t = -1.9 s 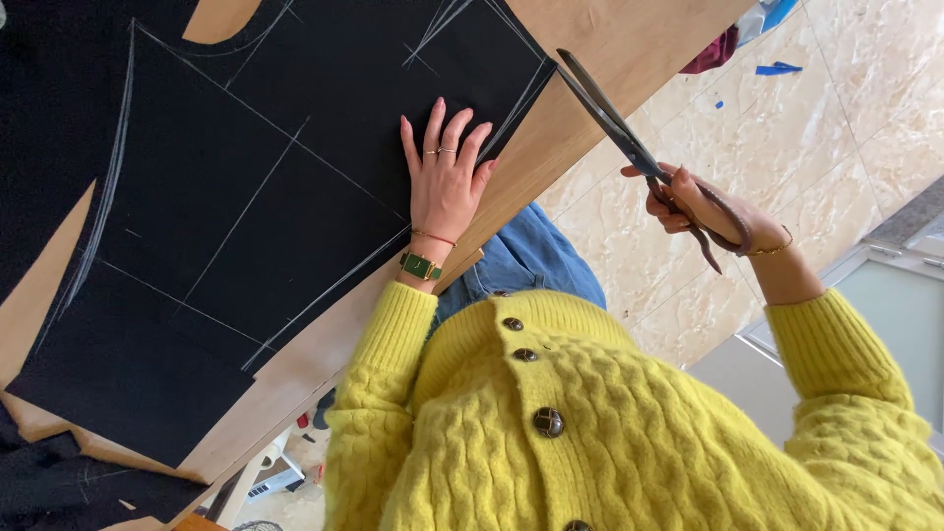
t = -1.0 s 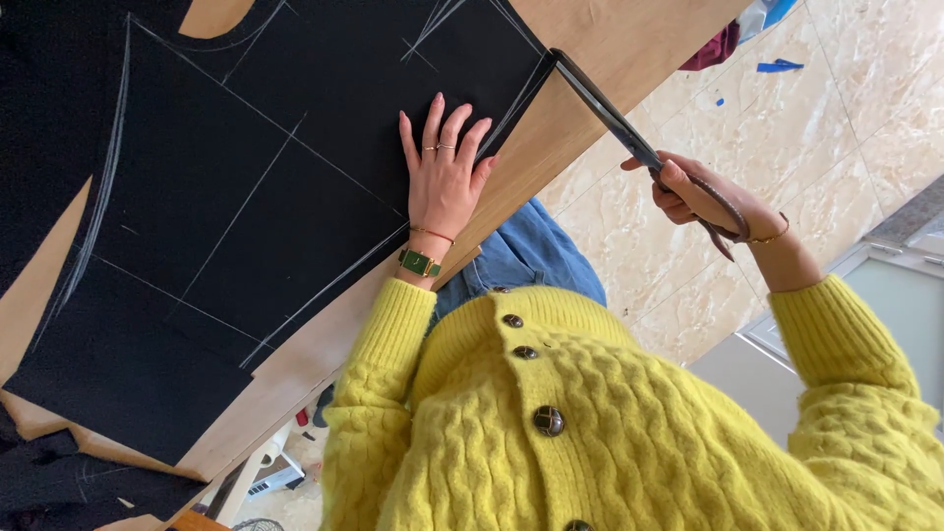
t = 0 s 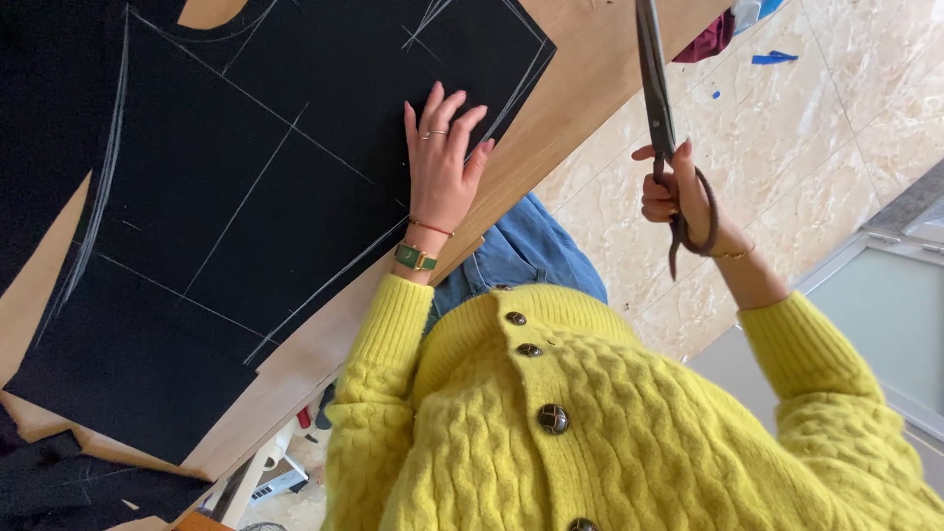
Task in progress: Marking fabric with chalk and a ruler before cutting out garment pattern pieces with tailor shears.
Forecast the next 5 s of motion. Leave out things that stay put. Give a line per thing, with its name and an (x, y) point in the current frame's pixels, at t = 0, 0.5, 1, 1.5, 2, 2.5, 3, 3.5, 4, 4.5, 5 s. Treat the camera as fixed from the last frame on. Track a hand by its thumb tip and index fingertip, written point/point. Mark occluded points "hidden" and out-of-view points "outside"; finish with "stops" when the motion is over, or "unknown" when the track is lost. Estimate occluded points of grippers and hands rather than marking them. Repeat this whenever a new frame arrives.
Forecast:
tailor shears with dark red handles: (664, 145) (587, 229) (552, 259) (515, 240) (491, 242) (480, 194) (487, 148) (485, 146) (482, 146) (505, 154) (507, 207)
chalk-marked black fabric pattern piece: (273, 189) (273, 189) (273, 189) (273, 189) (273, 189) (264, 169) (262, 164) (258, 164) (255, 163) (253, 165) (254, 175)
left hand: (487, 138)/(483, 110) (405, 212)/(401, 192) (396, 251)/(401, 227) (483, 166)/(486, 131) (481, 133)/(485, 132) (482, 135)/(486, 129) (484, 133)/(487, 127) (484, 133)/(486, 125) (485, 134)/(487, 125) (487, 135)/(489, 126) (489, 158)/(495, 127)
right hand: (683, 147)/(634, 165) (611, 234)/(566, 234) (582, 261)/(532, 257) (544, 245)/(488, 230) (510, 246)/(466, 231) (490, 202)/(456, 197) (490, 161)/(456, 166) (489, 155)/(462, 167) (487, 154)/(460, 171) (515, 169)/(476, 175) (527, 218)/(486, 218)

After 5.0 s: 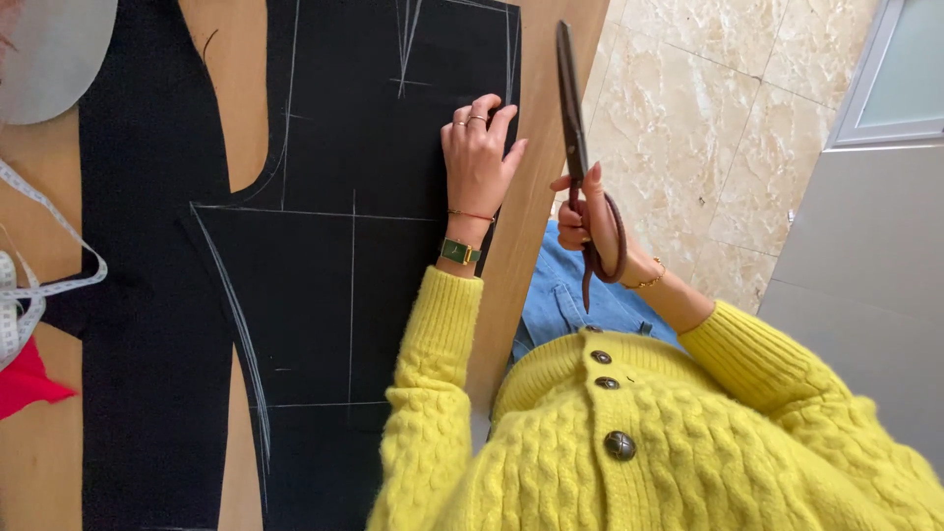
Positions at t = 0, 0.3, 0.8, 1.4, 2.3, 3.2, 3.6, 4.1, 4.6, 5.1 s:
tailor shears with dark red handles: (577, 165) (570, 166) (587, 142) (561, 10) outside outside outside outside outside outside
chalk-marked black fabric pattern piece: (352, 268) (352, 268) (352, 268) (352, 268) (352, 268) (367, 295) (368, 305) (367, 378) (366, 381) (388, 359)
left hand: (520, 141)/(512, 111) (506, 131)/(508, 107) (512, 126)/(509, 104) (519, 110)/(471, 64) (435, 200)/(385, 211) (363, 484)/outside (362, 504)/(360, 518) outside (399, 197)/(347, 235) (384, 82)/(337, 98)
right hand: (596, 164)/(554, 191) (592, 164)/(543, 190) (607, 146)/(557, 164) (555, 41)/(548, 25) outside (451, 52)/(427, 24) (460, 75)/(434, 49) (486, 157)/(462, 137) outside outside

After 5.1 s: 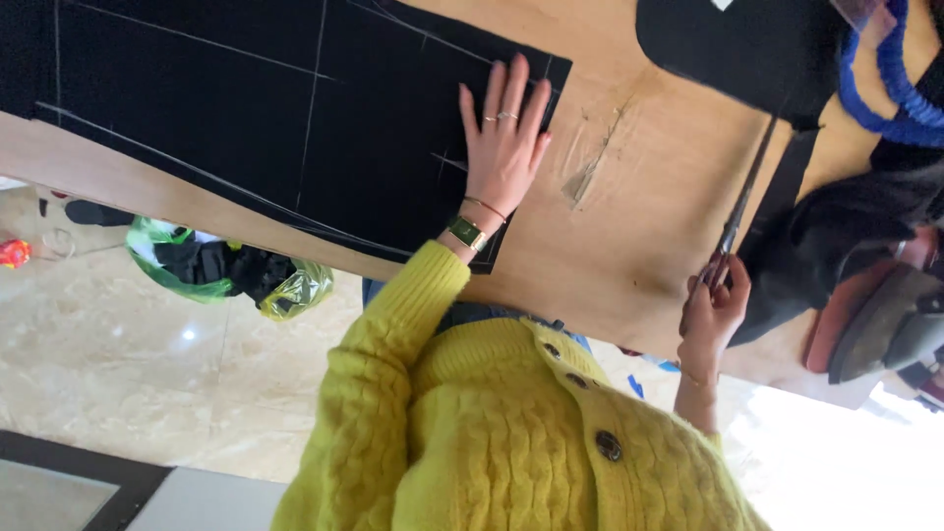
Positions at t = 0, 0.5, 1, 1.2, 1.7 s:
tailor shears with dark red handles: (729, 236) (700, 168) (725, 122) (724, 109) (667, 78)
left hand: (549, 128)/(542, 78) (559, 105)/(552, 90) (554, 89)/(553, 91) stops
right hand: (698, 279)/(731, 257) (746, 210)/(672, 181) (773, 147)/(730, 174) (770, 134)/(701, 157) (709, 108)/(669, 107)

